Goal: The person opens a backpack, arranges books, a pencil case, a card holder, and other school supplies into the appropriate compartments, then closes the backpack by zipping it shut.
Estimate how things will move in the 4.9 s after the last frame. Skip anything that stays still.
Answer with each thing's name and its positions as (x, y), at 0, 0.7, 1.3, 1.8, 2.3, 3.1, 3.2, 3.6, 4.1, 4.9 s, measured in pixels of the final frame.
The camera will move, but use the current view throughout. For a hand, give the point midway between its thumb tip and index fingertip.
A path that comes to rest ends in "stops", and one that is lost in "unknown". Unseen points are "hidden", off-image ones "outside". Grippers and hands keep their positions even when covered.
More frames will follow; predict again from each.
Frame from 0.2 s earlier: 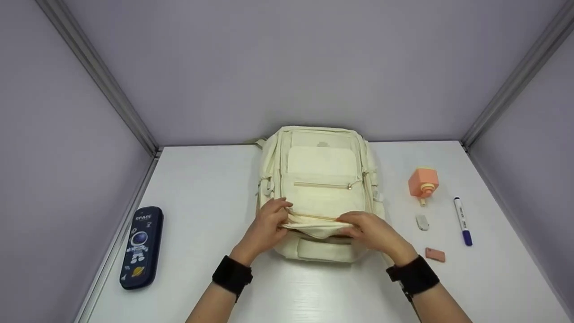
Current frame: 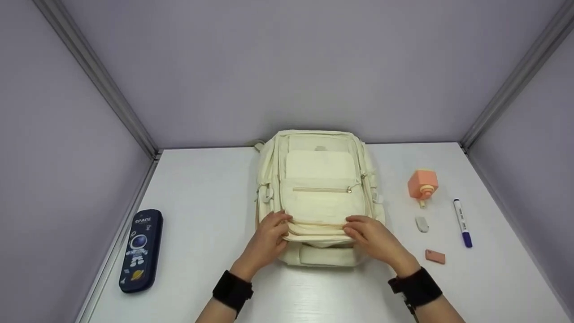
left hand: (284, 235) (283, 247) (279, 249) (251, 196) (253, 192) (252, 197) (251, 197) (248, 192) (256, 200) (255, 227)
right hand: (342, 227) (340, 227) (337, 231) (326, 211) unknown

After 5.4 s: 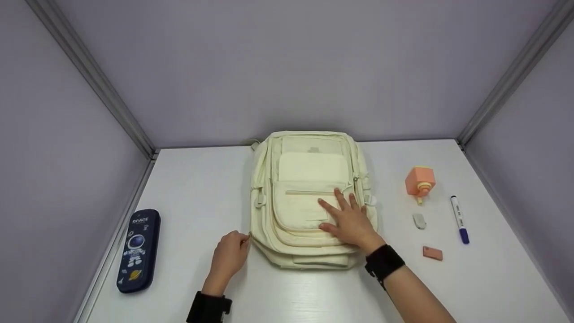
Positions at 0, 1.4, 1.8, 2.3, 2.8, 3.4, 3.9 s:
left hand: (251, 238) (259, 245) (267, 252) (270, 254) (268, 254) (275, 252) (259, 230)

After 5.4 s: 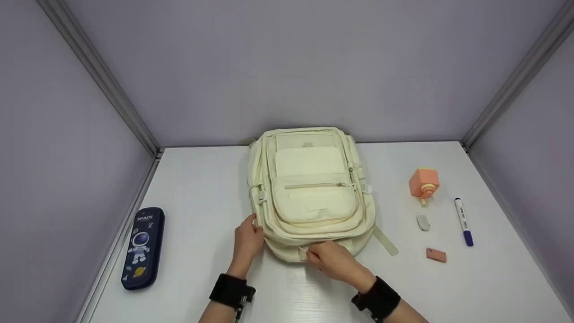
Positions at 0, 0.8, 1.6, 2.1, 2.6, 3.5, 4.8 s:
left hand: (259, 218) (253, 214) (310, 224) (321, 238) (320, 240) (318, 246) (313, 233)
right hand: (313, 256) (354, 252) (357, 245) (373, 240) (384, 224) (379, 196) (372, 185)

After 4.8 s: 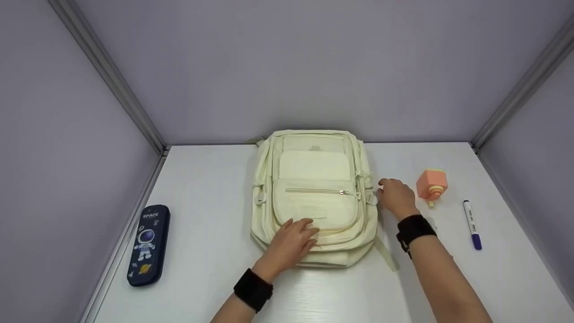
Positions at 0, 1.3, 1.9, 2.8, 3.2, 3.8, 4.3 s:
left hand: (318, 234) (308, 216) (309, 216) (308, 217) (308, 216) (307, 213) (307, 211)
right hand: (379, 186) (365, 178) (362, 183) (366, 198) (370, 210) (369, 226) (353, 240)

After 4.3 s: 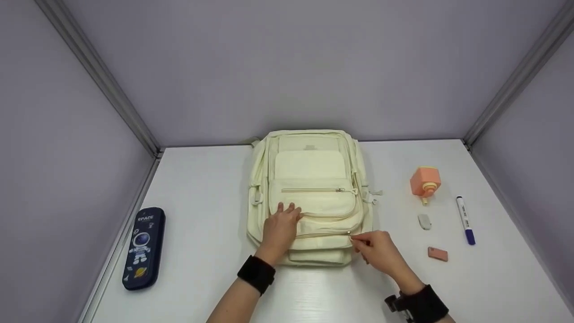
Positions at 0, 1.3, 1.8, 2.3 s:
left hand: (304, 211) (305, 234) (315, 245) (312, 242)
right hand: (350, 238) (315, 248) (309, 257) (321, 232)

